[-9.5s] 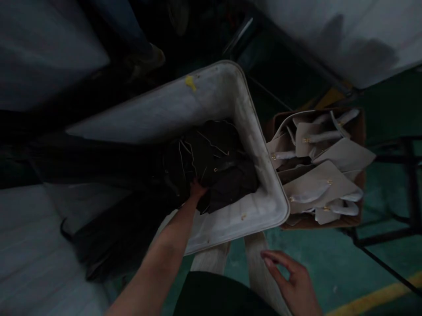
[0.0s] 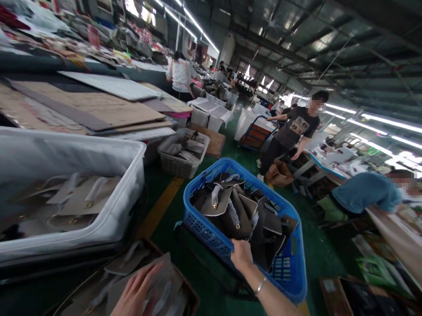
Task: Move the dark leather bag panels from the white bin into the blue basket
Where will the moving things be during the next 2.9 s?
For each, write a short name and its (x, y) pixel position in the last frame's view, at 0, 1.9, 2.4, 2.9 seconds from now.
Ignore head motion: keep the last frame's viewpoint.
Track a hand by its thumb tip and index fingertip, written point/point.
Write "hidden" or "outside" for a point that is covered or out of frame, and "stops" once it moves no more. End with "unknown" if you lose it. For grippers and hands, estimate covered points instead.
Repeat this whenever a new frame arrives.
blue plastic basket: (245, 224) (163, 231) hidden hidden

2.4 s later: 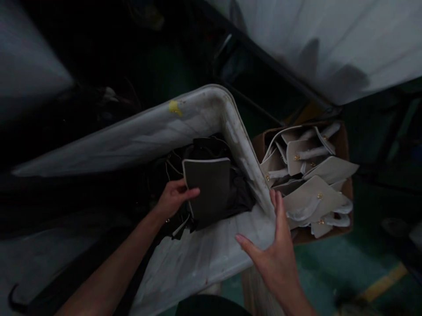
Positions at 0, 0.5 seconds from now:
dark leather bag panel: (208, 189) (243, 277)
left hand: (201, 187)/(200, 182) (229, 177)/(231, 176)
right hand: (243, 234)/(272, 199) (243, 292)/(238, 276)

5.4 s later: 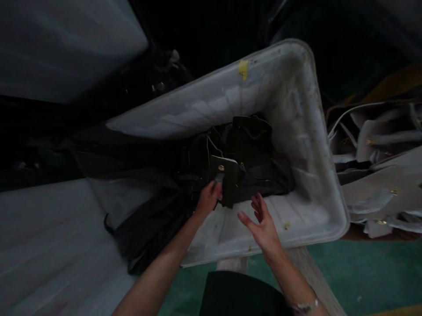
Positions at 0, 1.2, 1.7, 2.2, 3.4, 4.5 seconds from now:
dark leather panels with handles: (223, 180) (240, 249) (260, 247) (242, 232) (243, 234) (239, 226)
left hand: (222, 186)/(222, 189) (202, 175)/(205, 178) (239, 233)/(247, 231) (201, 167)/(200, 168) (200, 197)/(205, 197) (203, 181)/(203, 182)
right hand: (242, 213)/(258, 194) (259, 261)/(237, 255) (278, 257)/(251, 252) (280, 264)/(257, 248) (277, 265)/(257, 254) (266, 252)/(249, 241)

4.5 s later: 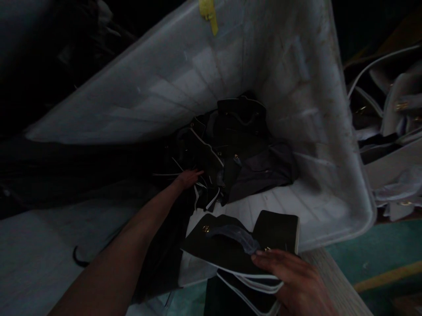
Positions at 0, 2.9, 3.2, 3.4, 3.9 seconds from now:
dark white-edged leather panels: hidden (240, 228) (219, 197) (220, 226) (251, 243)
left hand: (195, 182)/(197, 182) (241, 208)/(232, 206) (226, 200)/(221, 194) (227, 229)/(230, 218) (221, 174)/(217, 169)
right hand: (281, 281)/(257, 267) outside (319, 285)/(297, 264) (251, 254)/(232, 226) (274, 287)/(259, 287)

